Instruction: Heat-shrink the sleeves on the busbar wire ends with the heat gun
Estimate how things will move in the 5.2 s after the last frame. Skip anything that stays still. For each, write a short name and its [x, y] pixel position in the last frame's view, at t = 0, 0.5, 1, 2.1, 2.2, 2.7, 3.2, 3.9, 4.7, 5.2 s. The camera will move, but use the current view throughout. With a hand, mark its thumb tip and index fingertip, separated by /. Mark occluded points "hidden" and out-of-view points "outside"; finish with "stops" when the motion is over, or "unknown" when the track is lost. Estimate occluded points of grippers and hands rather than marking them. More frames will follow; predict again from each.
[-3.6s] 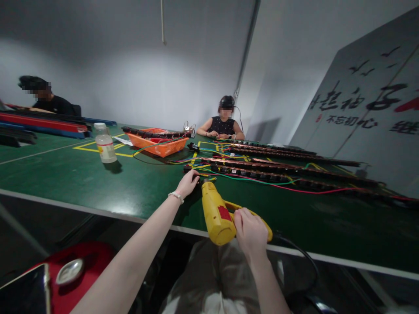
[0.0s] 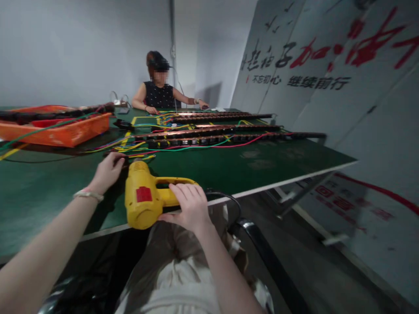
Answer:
yellow heat gun: [147, 197] [146, 197] [146, 197] [168, 184] [160, 188] [143, 197] [173, 183] [165, 186] [148, 197] [172, 187]
black connector with sleeved wires: [124, 161] [121, 160] [124, 161] [133, 159] [132, 159] [126, 161] [128, 160] [128, 160] [128, 161] [113, 155]
black connector with sleeved wires: [111, 152] [111, 152] [111, 152] [111, 152] [111, 152] [111, 152] [111, 152] [111, 152] [111, 152] [86, 152]
left hand: [125, 160]/[125, 157] [122, 159]/[123, 157] [124, 161]/[125, 157] [127, 157]/[132, 156] [126, 157]/[131, 156] [121, 158]/[126, 156] [121, 158]/[127, 156] [123, 159]/[128, 156] [123, 159]/[127, 157] [92, 150]/[96, 148]
right hand: [158, 217]/[170, 186] [157, 219]/[169, 187] [172, 198]/[172, 187] [185, 178]/[187, 183] [177, 181]/[180, 186] [163, 187]/[168, 194] [189, 175]/[192, 180] [182, 181]/[185, 187] [167, 187]/[171, 193] [189, 178]/[193, 183]

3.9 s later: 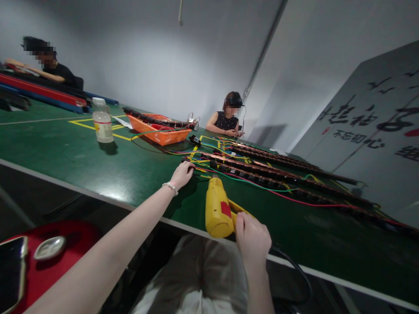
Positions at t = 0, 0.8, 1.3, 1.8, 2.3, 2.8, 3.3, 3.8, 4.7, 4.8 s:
yellow heat gun: [220, 210] [206, 213] [226, 214] [225, 214] [225, 214] [225, 215] [225, 215] [213, 215] [231, 222] [230, 221]
black connector with sleeved wires: [192, 171] [192, 172] [186, 163] [186, 163] [187, 166] [188, 165] [194, 173] stops
black connector with sleeved wires: [185, 160] [185, 160] [176, 155] [156, 155] [161, 161] stops
left hand: [192, 169]/[196, 168] [193, 169]/[195, 169] [178, 155]/[181, 154] [166, 155]/[168, 152] [186, 171]/[190, 163] [185, 167]/[189, 164] [194, 172]/[198, 171] [196, 177]/[199, 171] [201, 179]/[200, 172] [200, 180]/[199, 173]
right hand: [240, 214]/[238, 221] [227, 214]/[225, 220] [248, 216]/[246, 221] [248, 217]/[246, 222] [248, 218]/[246, 222] [247, 218]/[245, 222] [248, 218]/[245, 221] [235, 219]/[233, 222] [254, 223]/[251, 224] [254, 223]/[251, 225]

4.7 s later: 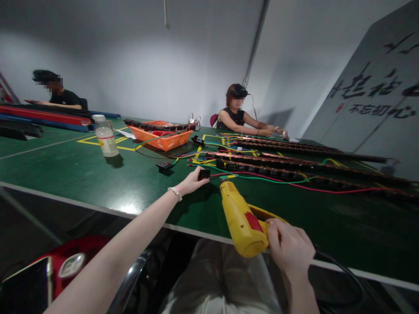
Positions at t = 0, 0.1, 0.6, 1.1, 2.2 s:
yellow heat gun: [245, 222] [244, 222] [243, 222] [227, 224] [247, 217]
right hand: [271, 222]/[268, 223] [271, 222]/[268, 224] [271, 222]/[267, 224] [253, 223]/[249, 226] [275, 217]/[270, 219]

